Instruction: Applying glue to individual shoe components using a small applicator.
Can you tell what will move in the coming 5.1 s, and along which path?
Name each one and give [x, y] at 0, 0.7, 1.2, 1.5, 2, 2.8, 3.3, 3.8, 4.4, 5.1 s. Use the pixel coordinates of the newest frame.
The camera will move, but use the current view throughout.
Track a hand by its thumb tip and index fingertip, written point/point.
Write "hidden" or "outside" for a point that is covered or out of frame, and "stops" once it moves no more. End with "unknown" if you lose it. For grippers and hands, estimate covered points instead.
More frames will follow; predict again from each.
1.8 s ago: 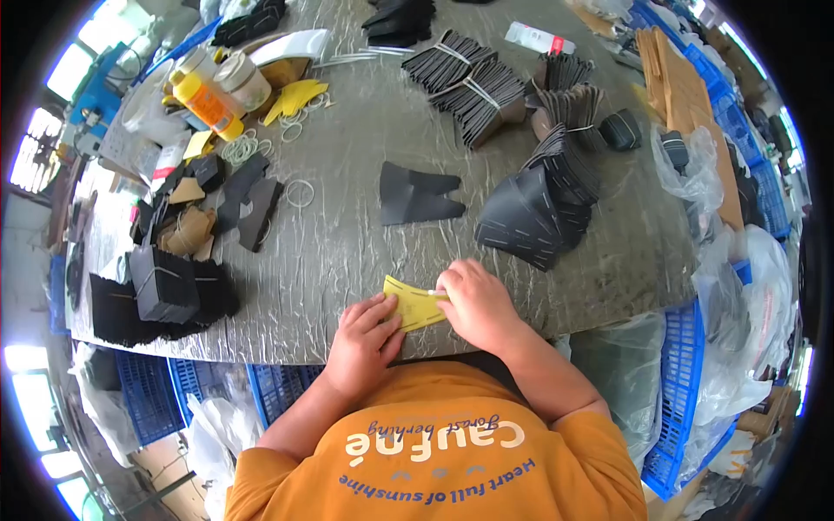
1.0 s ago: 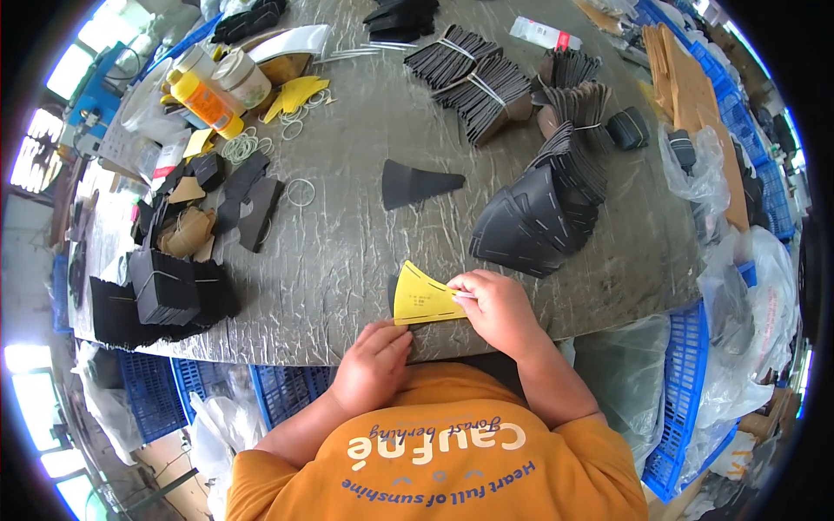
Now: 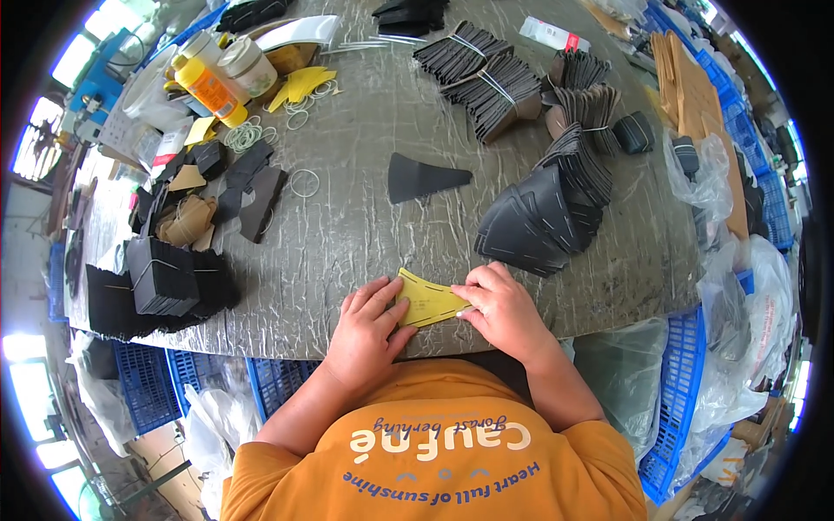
yellow pattern template: [426, 301] [432, 299] [425, 292] [432, 299] [422, 302] [489, 243] [425, 278] [417, 299] [423, 299] [414, 290]
thin white marking pen: [465, 313] [505, 288] [435, 320] [499, 289] [430, 277] [531, 252] [463, 283] [450, 308] [484, 290] [422, 322]
black leather shoe piece: [424, 178] [424, 178] [424, 178] [424, 178] [424, 178] [424, 178] [394, 276] hidden hidden hidden
left hand: [405, 334]/[403, 305] [403, 334]/[403, 307] [407, 334]/[405, 307] [405, 334]/[404, 307] [405, 336]/[406, 309] [411, 274]/[407, 231] [396, 341]/[396, 311] [398, 332]/[396, 310] stops
right hand: [461, 318]/[456, 293] [491, 283]/[495, 295] [425, 325]/[431, 320] [487, 295]/[494, 291] [422, 280]/[426, 276] [514, 261]/[522, 250] [454, 283]/[455, 278] [444, 317]/[438, 290] [464, 278]/[469, 271] [410, 329]/[415, 323]

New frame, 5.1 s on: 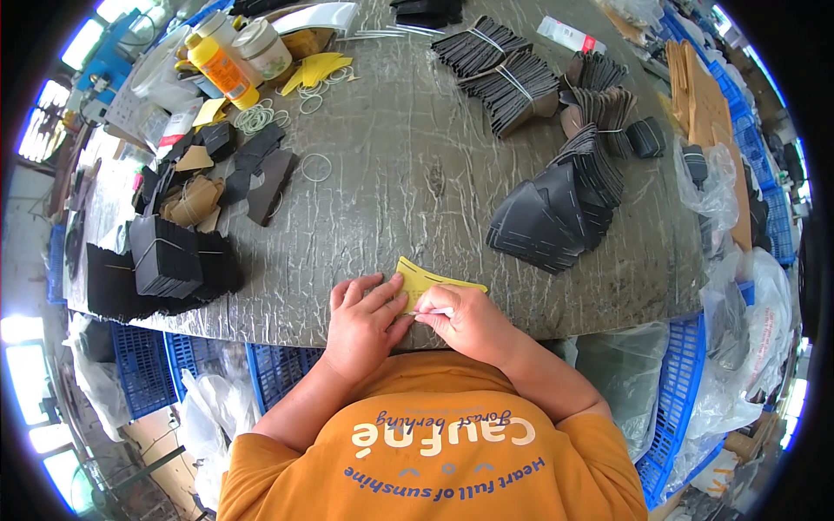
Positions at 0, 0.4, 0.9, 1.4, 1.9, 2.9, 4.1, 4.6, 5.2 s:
yellow pattern template: [422, 280] [431, 289] [419, 293] [428, 285] [532, 220] [340, 222] stops
thin white marking pen: [430, 313] [497, 284] [426, 264] [488, 262] [561, 224] [358, 109] stops
stack of marked black leather pieces: [551, 211] [551, 211] [551, 211] [551, 211] [551, 211] [541, 226] [548, 257] [554, 264] [557, 207]
left hand: [401, 324]/[401, 298] [401, 320]/[401, 299] [402, 323]/[402, 299] [397, 316]/[399, 294] [382, 303]/[382, 285] [488, 257]/[478, 194] [504, 300]/[494, 210] [516, 301]/[520, 221] [522, 175]/[526, 174]
right hand: [417, 319]/[423, 313] [481, 289]/[491, 287] [416, 266]/[418, 264] [484, 268]/[483, 260] [543, 224]/[547, 216] [529, 216]/[533, 197] [492, 299]/[538, 223] [494, 290]/[542, 225] [518, 239]/[552, 192]

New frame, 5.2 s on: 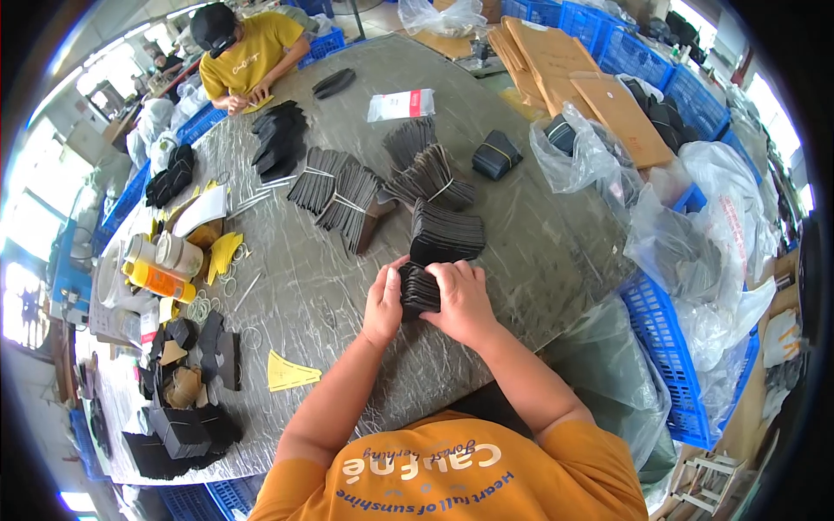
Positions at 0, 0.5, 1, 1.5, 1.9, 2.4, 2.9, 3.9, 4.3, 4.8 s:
stack of marked black leather pieces: [418, 289] [428, 254] [414, 292] [386, 363] [388, 358] stops
left hand: [395, 269]/[405, 260] [409, 243]/[404, 217] [396, 296]/[386, 257] [341, 344]/[363, 350] [375, 364]/[374, 348] [363, 365]/[368, 342] [357, 364]/[366, 341] [361, 367]/[369, 356] [358, 370]/[368, 357] [365, 375]/[372, 356]
right hand: [422, 318]/[424, 269] [434, 301]/[435, 213] [422, 327]/[416, 245] [436, 376]/[372, 351] [427, 375]/[378, 364] [421, 378]/[376, 367] [419, 377]/[375, 366] [421, 376]/[380, 366] stops

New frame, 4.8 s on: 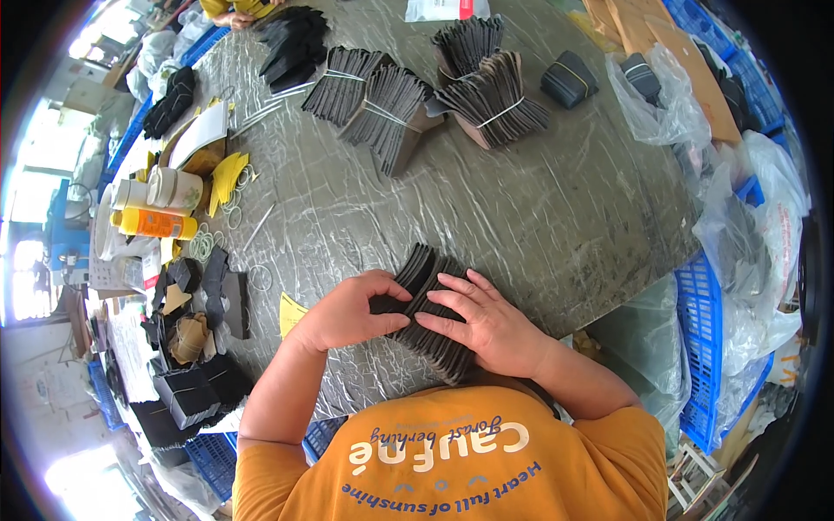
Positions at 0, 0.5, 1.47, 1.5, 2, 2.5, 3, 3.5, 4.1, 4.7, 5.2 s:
left hand: [397, 326]/[406, 302] [406, 334]/[409, 305] [405, 335]/[412, 308] [403, 335]/[412, 308] [414, 339]/[415, 312] [405, 334]/[414, 312] [420, 340]/[422, 314] [403, 332]/[419, 311] [421, 345]/[425, 316] [401, 330]/[424, 319] [422, 352]/[424, 324]
right hand: [460, 334]/[421, 319] [460, 335]/[425, 321] [459, 337]/[428, 323] [459, 337]/[428, 323] [462, 338]/[436, 320] [460, 339]/[437, 324] [465, 342]/[443, 326] [465, 343]/[441, 328] [465, 345]/[446, 329] stops

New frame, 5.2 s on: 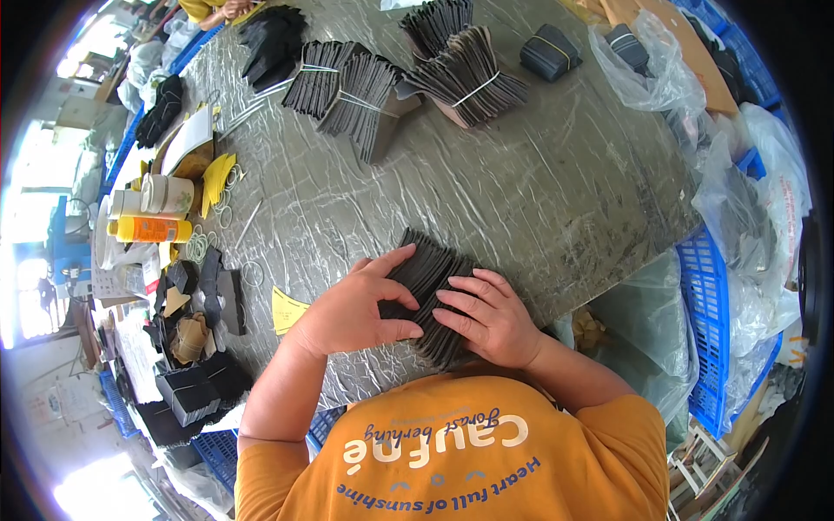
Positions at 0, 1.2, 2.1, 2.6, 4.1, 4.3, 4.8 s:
right hand: [459, 332]/[438, 316] [462, 334]/[443, 318] [461, 335]/[453, 322] [463, 333]/[452, 322] [456, 335]/[454, 328] stops

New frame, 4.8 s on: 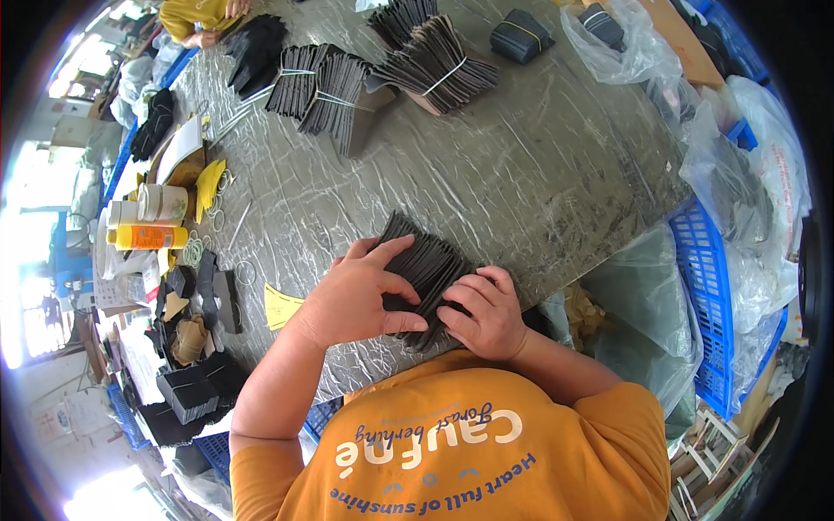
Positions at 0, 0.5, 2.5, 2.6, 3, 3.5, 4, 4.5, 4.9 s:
stack of marked black leather pieces: [426, 277] [425, 278] [428, 280] [428, 280] [410, 287] [403, 294] [400, 282] [383, 239] [379, 239]
right hand: [447, 325]/[441, 315] [447, 325]/[442, 316] [454, 327]/[453, 325] [455, 328]/[454, 326] [435, 313]/[420, 288] [432, 327]/[381, 257] [431, 314]/[387, 240] [411, 297]/[388, 194] [391, 291]/[390, 195]

